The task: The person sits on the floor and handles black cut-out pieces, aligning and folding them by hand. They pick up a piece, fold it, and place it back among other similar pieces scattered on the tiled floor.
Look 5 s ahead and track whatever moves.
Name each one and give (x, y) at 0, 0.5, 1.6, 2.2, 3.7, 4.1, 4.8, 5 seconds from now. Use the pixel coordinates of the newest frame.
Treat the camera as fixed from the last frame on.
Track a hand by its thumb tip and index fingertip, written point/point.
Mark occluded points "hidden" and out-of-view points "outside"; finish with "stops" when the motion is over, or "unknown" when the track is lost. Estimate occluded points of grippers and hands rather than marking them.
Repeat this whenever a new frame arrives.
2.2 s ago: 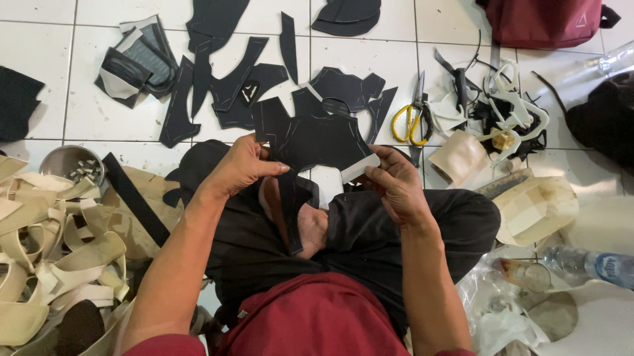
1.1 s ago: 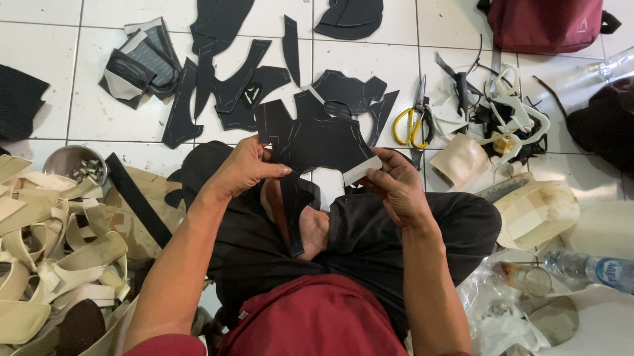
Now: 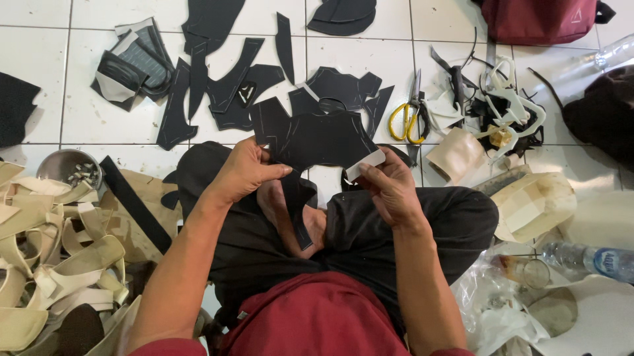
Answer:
black cut-out shoe panel with white markings and grey tab: (309, 139) (310, 139) (304, 139) (208, 153) (198, 159) stops
left hand: (278, 174)/(277, 155) (282, 171)/(280, 154) (276, 170)/(274, 152) (210, 181)/(194, 171) (205, 184)/(183, 175) (206, 185)/(187, 173) stops
right hand: (361, 168)/(366, 150) (362, 164)/(367, 150) (363, 159)/(363, 146) (353, 175)/(352, 168) (296, 232)/(310, 204) (298, 242)/(305, 203) stops

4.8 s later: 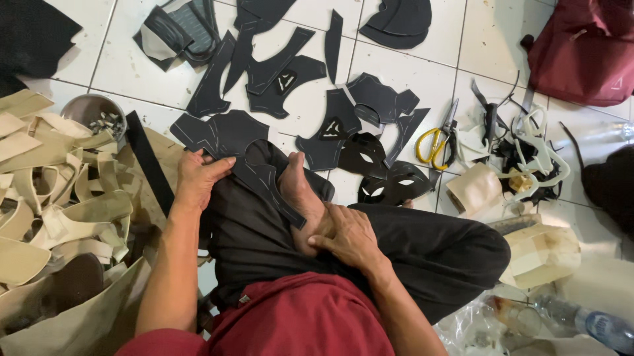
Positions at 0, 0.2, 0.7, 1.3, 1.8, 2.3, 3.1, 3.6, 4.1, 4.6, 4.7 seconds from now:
right hand: (311, 241)/(324, 204) (309, 241)/(325, 203) (309, 239)/(325, 203) (311, 240)/(327, 205) (310, 239)/(326, 203) (310, 239)/(325, 204) (309, 240)/(325, 198) (308, 238)/(326, 197) stops

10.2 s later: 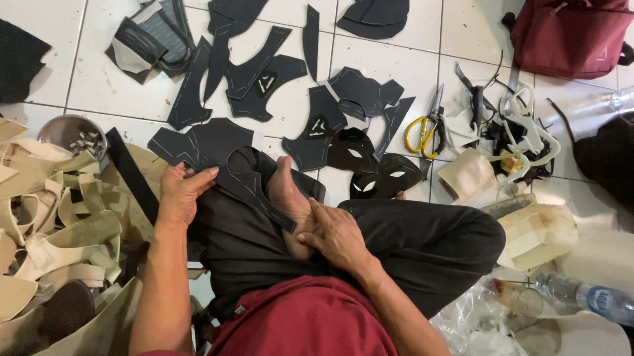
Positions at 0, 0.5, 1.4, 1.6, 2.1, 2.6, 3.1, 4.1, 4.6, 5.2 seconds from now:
right hand: (299, 237)/(310, 199) (295, 227)/(309, 194) (294, 223)/(305, 187) (292, 232)/(305, 191) (296, 235)/(309, 201) (300, 221)/(308, 199) (298, 220)/(306, 195) (300, 221)/(308, 198) (300, 221)/(308, 197) (302, 219)/(312, 204)

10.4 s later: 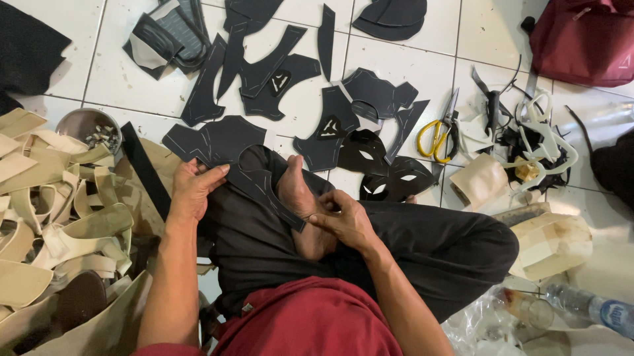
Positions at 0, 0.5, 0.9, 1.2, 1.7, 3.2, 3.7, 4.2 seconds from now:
black cut-out shoe panel with white markings and grey tab: (226, 139) (226, 140) (227, 140) (226, 140) (226, 139) (306, 163) (317, 167) (318, 169)
left hand: (229, 170)/(214, 152) (228, 171)/(214, 154) (226, 171)/(213, 154) (227, 171)/(213, 154) (229, 171)/(214, 152) (311, 197)/(303, 171) (318, 200)/(312, 176) (305, 170)/(312, 174)
right hand: (308, 220)/(320, 201) (309, 221)/(322, 205) (308, 220)/(322, 203) (308, 220)/(321, 201) (308, 220)/(317, 197) (331, 221)/(331, 195) (326, 203)/(329, 204) (327, 202)/(331, 203)

